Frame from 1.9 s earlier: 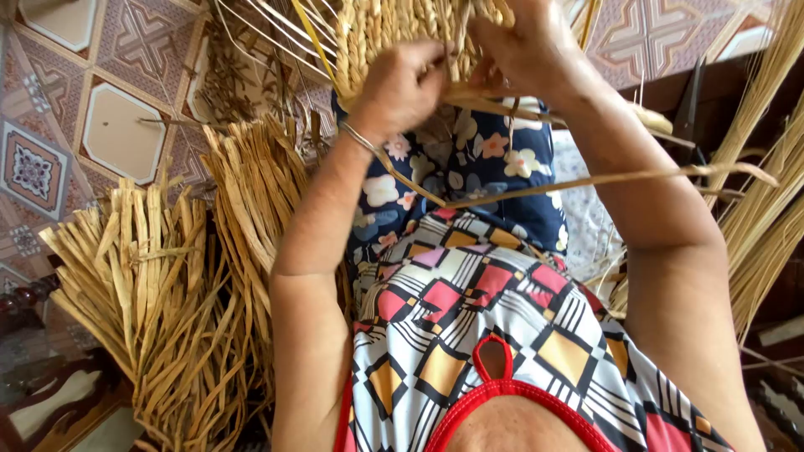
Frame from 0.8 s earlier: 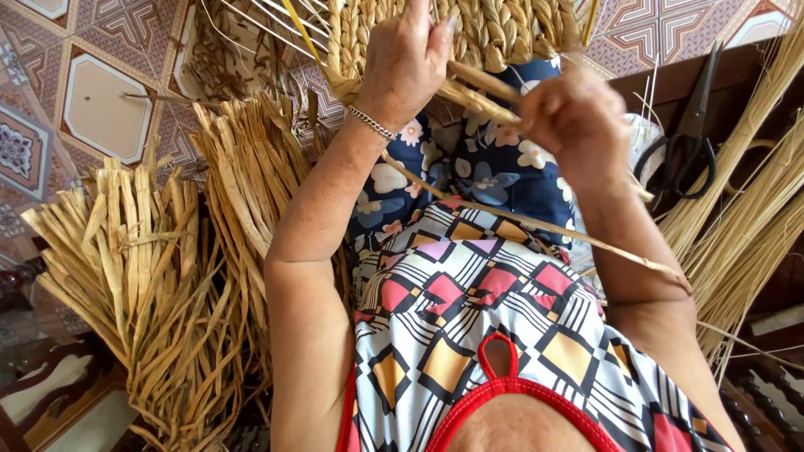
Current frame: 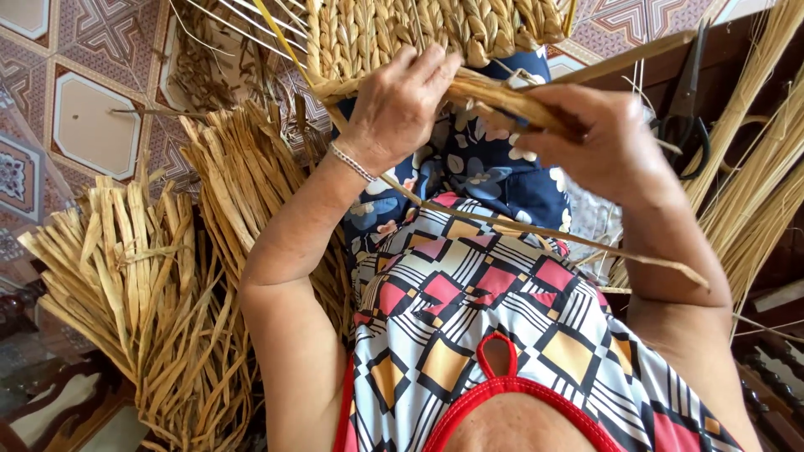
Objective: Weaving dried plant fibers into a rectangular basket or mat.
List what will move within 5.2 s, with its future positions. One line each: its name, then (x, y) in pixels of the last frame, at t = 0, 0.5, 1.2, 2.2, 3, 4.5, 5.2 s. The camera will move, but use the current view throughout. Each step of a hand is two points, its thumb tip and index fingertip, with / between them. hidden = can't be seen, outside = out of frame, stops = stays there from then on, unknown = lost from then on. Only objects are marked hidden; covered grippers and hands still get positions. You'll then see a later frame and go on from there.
woven rectangular fiber basket: (433, 31) (433, 29) (437, 32) (449, 36) (443, 44) (438, 47) (427, 47)
left hand: (441, 79)/(454, 54) (445, 60)/(458, 43) (463, 56)/(441, 37) (432, 60)/(431, 45) (406, 63)/(408, 42) (373, 101)/(379, 92) (393, 74)/(381, 43)
right hand: (522, 137)/(531, 95) (587, 57)/(609, 53) (471, 167)/(472, 161) (523, 126)/(515, 104) (447, 110)/(445, 90) (473, 83)/(470, 74) (462, 92)/(463, 86)

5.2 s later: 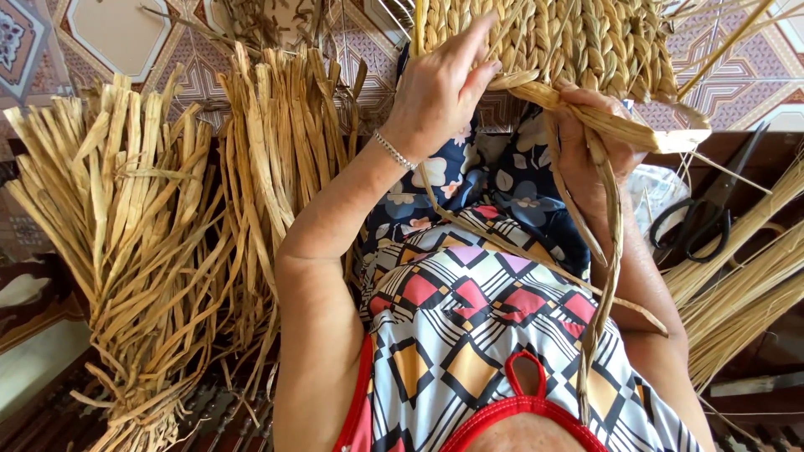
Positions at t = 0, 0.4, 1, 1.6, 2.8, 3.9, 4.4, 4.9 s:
woven rectangular fiber basket: (543, 44) (541, 49) (557, 64) (566, 68) (608, 31) (570, 36) (559, 29) (560, 32)
left hand: (491, 59)/(493, 24) (450, 60)/(440, 37) (451, 86)/(440, 68) (535, 141)/(552, 125) (569, 72)/(543, 68) (551, 49)/(521, 59) (562, 89)/(574, 69) (570, 91)/(573, 74)
right hand: (563, 102)/(567, 96) (560, 112)/(567, 100) (561, 133)/(577, 121) (544, 182)/(568, 162) (619, 141)/(627, 130) (689, 130)/(688, 134) (597, 138)/(612, 124) (594, 123)/(602, 110)

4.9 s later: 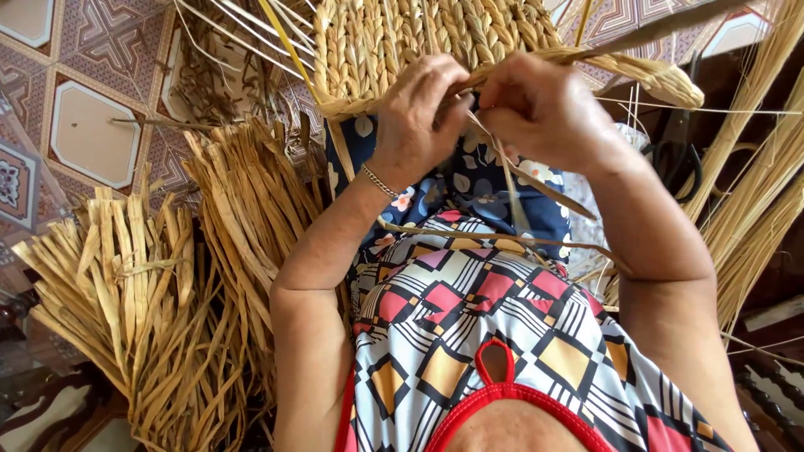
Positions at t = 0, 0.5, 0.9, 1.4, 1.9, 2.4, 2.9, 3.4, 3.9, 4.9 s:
woven rectangular fiber basket: (433, 44) (429, 42) (433, 47) (441, 53) (443, 56) (441, 57) (445, 51) (444, 56) (432, 57) (397, 76)
left hand: (467, 89)/(461, 74) (474, 92)/(468, 66) (449, 87)/(451, 78) (488, 77)/(468, 71) (486, 75)/(465, 71) (500, 101)/(498, 83) (479, 75)/(479, 77) (478, 68)/(478, 69) (505, 88)/(497, 86) (462, 61)/(452, 68)
right hand: (493, 110)/(494, 97) (499, 76)/(513, 65) (489, 87)/(523, 84) (490, 111)/(500, 110) (510, 109)/(519, 95) (520, 77)/(545, 83) (613, 89)/(651, 87) (501, 103)/(506, 100) (518, 86)/(520, 81) (478, 128)/(457, 106)

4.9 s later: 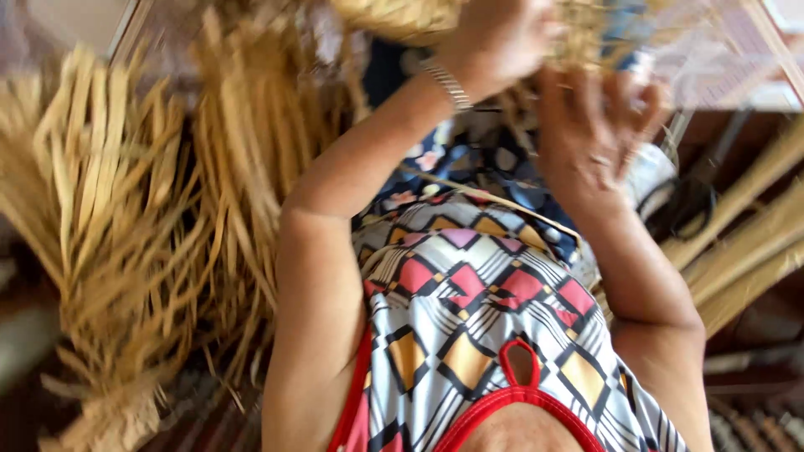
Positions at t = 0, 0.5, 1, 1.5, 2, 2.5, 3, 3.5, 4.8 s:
woven rectangular fiber basket: (490, 19) (492, 17) (492, 13) (491, 10) (503, 6) (521, 8) outside outside outside
long dried fiber strand: hidden hidden hidden (555, 108) (613, 128) (685, 118) (767, 105) (761, 177) (769, 182)
left hand: (562, 27)/(546, 31) (275, 37)/(273, 40) (274, 80)/(274, 84) (516, 158)/(509, 132) (572, 71)/(574, 55) (575, 88)/(567, 84) (578, 72)/(602, 21) (587, 27)/(584, 23) (610, 18)/(620, 5)
right hand: (562, 107)/(551, 75) (577, 109)/(563, 90) (573, 114)/(565, 93) (556, 99)/(563, 72) (752, 88)/(760, 47) (763, 118)/(768, 107) (600, 66)/(628, 78) (608, 95)/(619, 92) outside

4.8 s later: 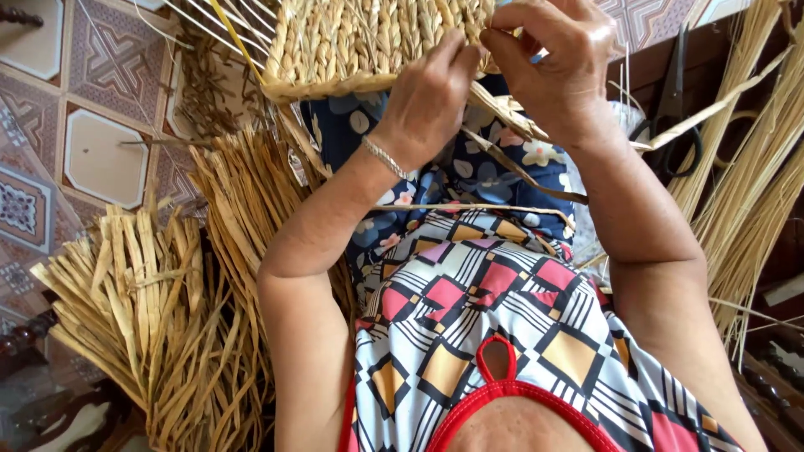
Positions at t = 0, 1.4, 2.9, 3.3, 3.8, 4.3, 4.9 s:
woven rectangular fiber basket: (383, 40) (385, 63) (390, 56) (391, 57) (393, 56) (392, 57) (384, 61)
long dried fiber strand: (666, 136) (638, 77) (683, 95) (704, 89) (699, 104) (677, 118) (662, 119)
left hand: (466, 56)/(469, 45) (451, 73)/(486, 76) (472, 110)/(494, 49) (501, 94)/(497, 31) (476, 112)/(464, 106) (469, 91)/(455, 88) (474, 84)/(453, 86)
right hand: (490, 24)/(493, 25) (484, 153)/(491, 117) (512, 92)/(517, 79) (513, 80)/(498, 64) (528, 111)/(543, 64) (503, 84)/(530, 74) (492, 97)/(524, 107)

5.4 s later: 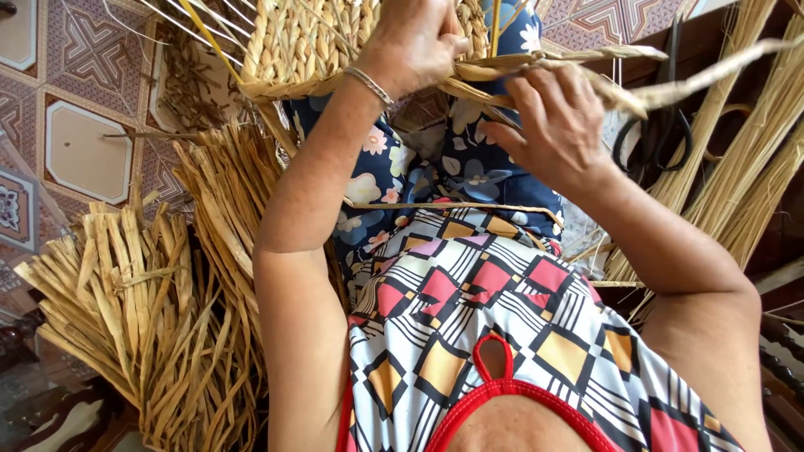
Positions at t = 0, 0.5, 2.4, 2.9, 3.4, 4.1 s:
woven rectangular fiber basket: (367, 40) (368, 38) (373, 7) outside (366, 5) (359, 14)
long dried fiber strand: (660, 95) (681, 82) (594, 63) (622, 34) (603, 68) (555, 77)
left hand: (466, 41)/(456, 44) (465, 43)/(449, 47) (484, 55)/(473, 39) (486, 58)/(470, 46) (447, 38)/(436, 19) (463, 35)/(460, 35)
right hand: (481, 125)/(511, 80) (536, 27)/(552, 33) outside unknown

